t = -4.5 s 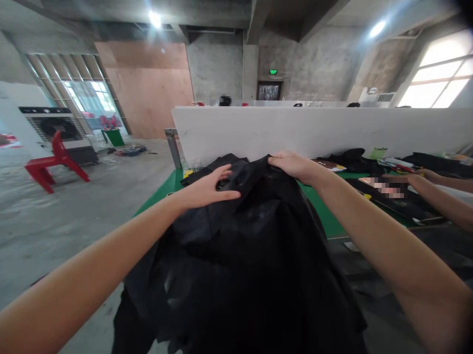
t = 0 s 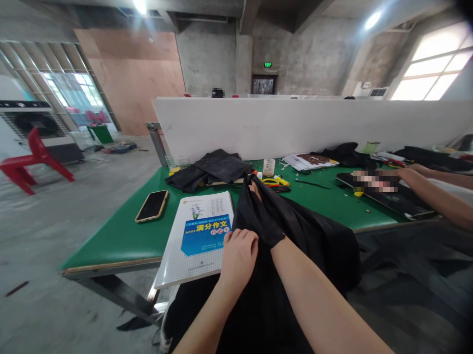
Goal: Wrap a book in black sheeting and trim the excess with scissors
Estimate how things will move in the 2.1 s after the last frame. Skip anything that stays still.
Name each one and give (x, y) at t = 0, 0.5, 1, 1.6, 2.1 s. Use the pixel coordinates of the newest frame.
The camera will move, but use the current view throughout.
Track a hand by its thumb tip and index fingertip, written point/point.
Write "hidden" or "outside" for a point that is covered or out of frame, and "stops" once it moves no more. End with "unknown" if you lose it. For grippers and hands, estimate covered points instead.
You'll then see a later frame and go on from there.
large black sheet: (285, 261) (288, 264) (261, 262) (264, 268) (268, 269)
left hand: (253, 240)/(258, 241) (276, 239)/(264, 222) unknown

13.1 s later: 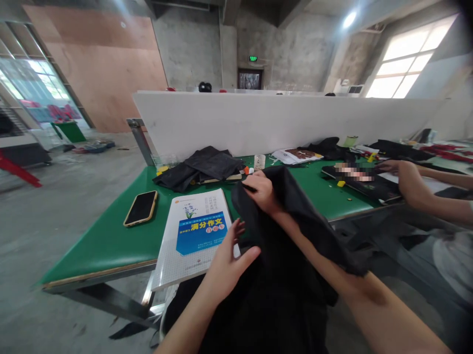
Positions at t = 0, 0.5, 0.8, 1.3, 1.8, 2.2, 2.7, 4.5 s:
large black sheet: (281, 265) (248, 267) (249, 267) (256, 277) (242, 280) (246, 264) (248, 268) (287, 211)
left hand: (256, 247)/(248, 227) (169, 230)/(173, 227) (175, 230)/(173, 220) (240, 201)/(231, 185) unknown

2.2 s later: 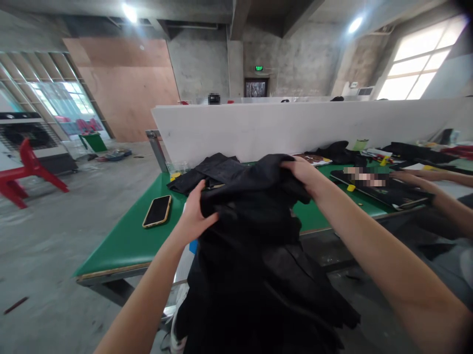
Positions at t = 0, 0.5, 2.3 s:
large black sheet: (255, 261) (256, 264) (293, 213)
left hand: (217, 212)/(203, 183) (214, 188)/(220, 180) (150, 138)/(170, 157)
right hand: (270, 165)/(264, 165) (254, 177)/(251, 176) (420, 76)/(430, 87)

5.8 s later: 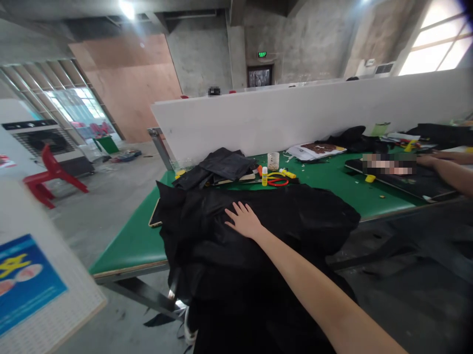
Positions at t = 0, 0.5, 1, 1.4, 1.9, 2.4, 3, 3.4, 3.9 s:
large black sheet: (255, 254) (233, 271) stops
white and blue book: hidden (196, 234) (227, 237) (229, 244) (262, 231) (277, 234) (271, 233) (274, 243) (277, 253)

